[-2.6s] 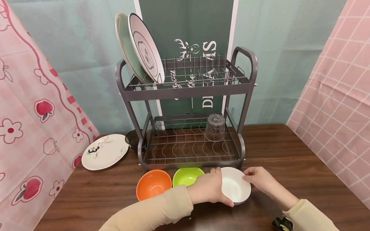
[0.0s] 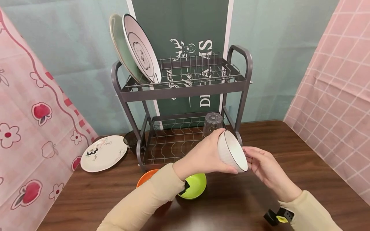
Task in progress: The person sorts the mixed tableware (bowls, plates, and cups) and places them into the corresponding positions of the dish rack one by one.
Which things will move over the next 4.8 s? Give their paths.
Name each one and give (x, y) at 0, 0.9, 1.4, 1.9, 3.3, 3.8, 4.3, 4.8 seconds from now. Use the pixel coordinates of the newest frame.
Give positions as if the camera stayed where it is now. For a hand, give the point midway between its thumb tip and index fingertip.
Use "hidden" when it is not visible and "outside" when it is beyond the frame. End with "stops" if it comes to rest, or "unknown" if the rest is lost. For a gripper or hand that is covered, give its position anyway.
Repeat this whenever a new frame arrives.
white ribbed bowl: (232, 151) (223, 141) (218, 141) (218, 142) (223, 139) (225, 139) stops
left hand: (236, 151) (228, 138) (225, 138) (225, 139) (229, 136) (231, 137) stops
right hand: (248, 151) (245, 139) (251, 119) (244, 106) stops

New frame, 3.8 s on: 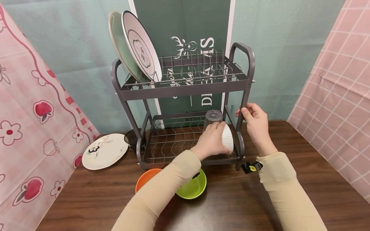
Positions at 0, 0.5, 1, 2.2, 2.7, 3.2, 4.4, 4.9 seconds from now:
left hand: (233, 137) (233, 138) (233, 138) (229, 138) (218, 141) (188, 134) (74, 158) (84, 163)

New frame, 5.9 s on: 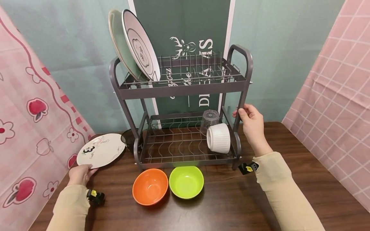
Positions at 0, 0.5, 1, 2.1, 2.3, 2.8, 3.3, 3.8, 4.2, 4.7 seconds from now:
white floral plate: (101, 151) (101, 151) (97, 151) (92, 147) (94, 153) (118, 157) (149, 162) (161, 154) (154, 144) hidden
left hand: (87, 167) (85, 169) (81, 169) (72, 168) (71, 173) unknown
right hand: (243, 107) (242, 107) (243, 107) (244, 107) (245, 107) (231, 119) (186, 159) (196, 160) (194, 154) unknown

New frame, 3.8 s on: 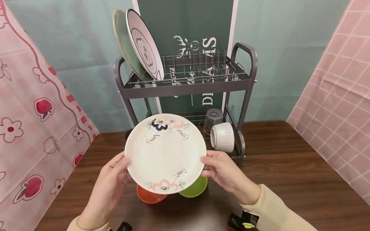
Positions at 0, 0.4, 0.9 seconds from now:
white floral plate: (165, 153) (159, 144) hidden
left hand: (134, 156) (145, 159) unknown

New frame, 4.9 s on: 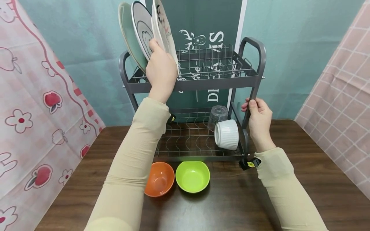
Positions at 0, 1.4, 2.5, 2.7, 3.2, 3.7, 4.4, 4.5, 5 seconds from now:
left hand: (161, 43) (161, 46) (167, 56) (168, 61) (157, 78) (142, 101) (133, 132) (132, 135) (128, 140)

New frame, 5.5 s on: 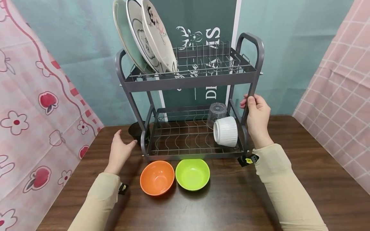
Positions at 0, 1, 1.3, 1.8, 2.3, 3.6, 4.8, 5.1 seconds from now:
dark tinted glass cup: (136, 132) (137, 131) (136, 131) (134, 131) (128, 135) (125, 138) (188, 147) (190, 147)
left hand: (128, 135) (136, 131) (138, 131) (135, 131) (127, 135) (127, 139) (190, 149) (191, 150)
right hand: (252, 94) (252, 95) (252, 95) (252, 95) (252, 95) (246, 108) (193, 142) (195, 142)

